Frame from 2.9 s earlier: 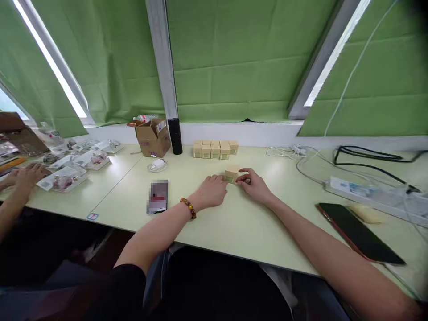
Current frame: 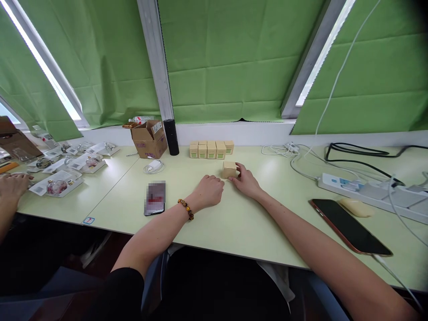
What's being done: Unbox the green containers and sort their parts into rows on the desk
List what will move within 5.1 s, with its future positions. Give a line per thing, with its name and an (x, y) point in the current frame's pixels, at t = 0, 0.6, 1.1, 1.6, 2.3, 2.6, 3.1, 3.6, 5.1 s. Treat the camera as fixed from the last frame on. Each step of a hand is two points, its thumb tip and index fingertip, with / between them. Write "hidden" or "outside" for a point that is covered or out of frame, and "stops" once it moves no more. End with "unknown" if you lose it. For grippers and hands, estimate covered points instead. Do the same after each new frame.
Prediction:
small beige carton with green label: (229, 170) (226, 173) (229, 170) (228, 177) (227, 181) (229, 180) (230, 178) (231, 174) (227, 173)
left hand: (222, 189)/(220, 190) (226, 186)/(222, 172) (225, 179)/(224, 166) (223, 185)/(226, 173) (220, 186)/(226, 178) (224, 187)/(226, 178) (223, 184)/(227, 179) (222, 182)/(224, 172) (222, 182)/(227, 164)
right hand: (230, 177)/(234, 164) (226, 178)/(234, 170) (228, 179)/(231, 169) (231, 179)/(234, 165) (230, 183)/(233, 166) (230, 184)/(234, 166) (233, 183)/(236, 164) (246, 170)/(249, 161) (235, 174)/(229, 170)

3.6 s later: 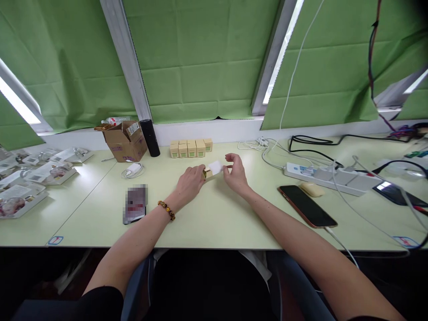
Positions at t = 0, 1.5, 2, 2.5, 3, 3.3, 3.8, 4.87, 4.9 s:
small beige carton with green label: (210, 171) (206, 171) (205, 168) (198, 162) (195, 157) (195, 157) (197, 159) (210, 163) (210, 163)
green container base: hidden (207, 172) (210, 170) (221, 162) (218, 174) stops
clear plastic lid with yellow spot: hidden hidden hidden (216, 164) (216, 178) (215, 178) hidden hidden hidden
left hand: (202, 180)/(204, 171) (202, 180)/(206, 163) (202, 180)/(205, 162) (196, 172)/(194, 156) (190, 158)/(188, 155) (192, 159)/(198, 156) (194, 161)/(199, 158) (210, 174)/(202, 161) (209, 174)/(201, 161)
right hand: (224, 167)/(226, 157) (214, 172)/(208, 168) (212, 168)/(213, 171) (223, 157)/(226, 161) (221, 170)/(219, 172) (219, 170)/(217, 172) (215, 165)/(214, 162) stops

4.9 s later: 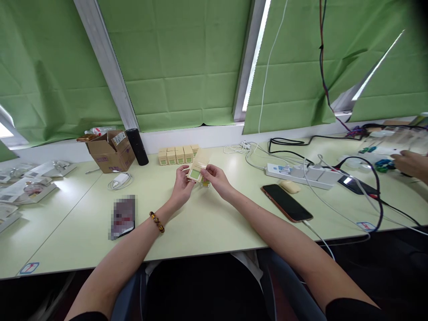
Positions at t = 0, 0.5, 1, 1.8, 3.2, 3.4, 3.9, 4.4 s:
small beige carton with green label: (197, 169) (198, 172) (199, 170) (197, 172) (183, 164) (165, 157) (160, 177) (159, 177)
left hand: (197, 180)/(189, 168) (198, 187)/(189, 170) (195, 179)/(192, 170) (199, 180)/(190, 173) (180, 171)/(175, 174) (161, 163)/(156, 164) (157, 180)/(152, 172) (173, 185)/(165, 181)

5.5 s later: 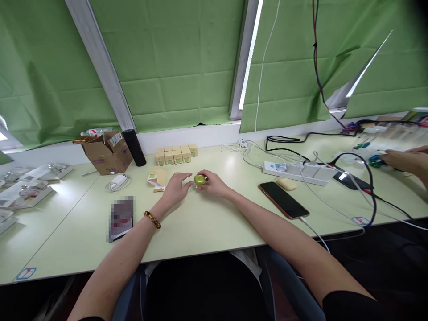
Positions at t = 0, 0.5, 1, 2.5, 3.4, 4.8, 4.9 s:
green container base: (200, 179) (189, 177) (180, 177) (177, 172) (177, 172) (187, 185) (187, 184)
clear plastic lid with yellow spot: (199, 185) (193, 181) (198, 169) (213, 160) (220, 167) stops
small white rounded insert: hidden hidden (184, 177) (181, 171) (181, 171) (190, 185) (191, 183)
left hand: (191, 182)/(193, 175) (186, 170)/(186, 173) (177, 173)/(176, 175) (175, 172)/(177, 170) (175, 172)/(176, 170) (189, 182)/(189, 183) (190, 180)/(191, 182)
right hand: (198, 187)/(197, 178) (191, 185)/(193, 172) (201, 170)/(202, 163) (220, 155)/(214, 167) (227, 168)/(223, 169) (191, 190)/(186, 178) (192, 188)/(187, 178)

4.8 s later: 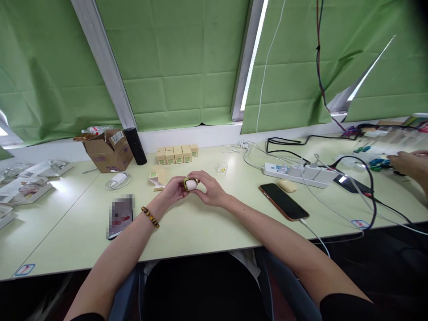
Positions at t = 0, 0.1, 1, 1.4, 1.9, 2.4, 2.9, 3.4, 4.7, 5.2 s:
green container base: (188, 185) (188, 184) (194, 175) (194, 174) (195, 175) (196, 175) (197, 176) (195, 174) (190, 192) (192, 193)
small white rounded insert: (191, 185) (191, 183) (196, 177) (195, 178) (195, 177) (196, 177) (191, 175) (187, 170) (183, 167) (192, 176)
left hand: (190, 181)/(190, 183) (190, 180)/(191, 181) (195, 181)/(199, 173) (196, 181)/(198, 172) (196, 180)/(199, 174) (195, 179)/(198, 175) (190, 178)/(193, 170) (186, 173)/(186, 168) (187, 172)/(182, 163) (188, 180)/(191, 172)
right hand: (192, 190)/(187, 178) (192, 188)/(188, 177) (197, 176)/(191, 170) (197, 176)/(190, 170) (199, 176)/(190, 170) (199, 175)/(190, 171) (195, 181)/(190, 169) (195, 178)/(193, 168) (199, 196)/(188, 189) (197, 182)/(196, 168)

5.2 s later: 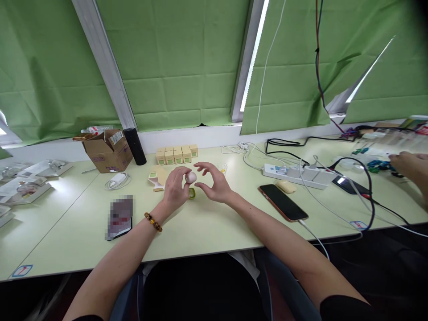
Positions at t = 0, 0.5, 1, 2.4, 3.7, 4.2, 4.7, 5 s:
green container base: (191, 193) (191, 193) (190, 193) (199, 172) (196, 178) (196, 177) (199, 173) (195, 174)
small white rounded insert: (191, 177) (208, 165) (207, 171) hidden hidden hidden hidden hidden
left hand: (188, 180)/(191, 173) (192, 187)/(191, 177) (190, 202)/(189, 188) (183, 178)/(185, 170) (193, 178)/(191, 179) (194, 178)/(189, 180) (191, 175)/(193, 169) (191, 175)/(195, 171)
right hand: (197, 182)/(196, 168) (211, 167)/(205, 163) (212, 174)/(205, 168) (197, 180)/(201, 167) (194, 183)/(193, 172) (193, 183)/(193, 172) (196, 179)/(198, 170) (197, 181)/(196, 173)

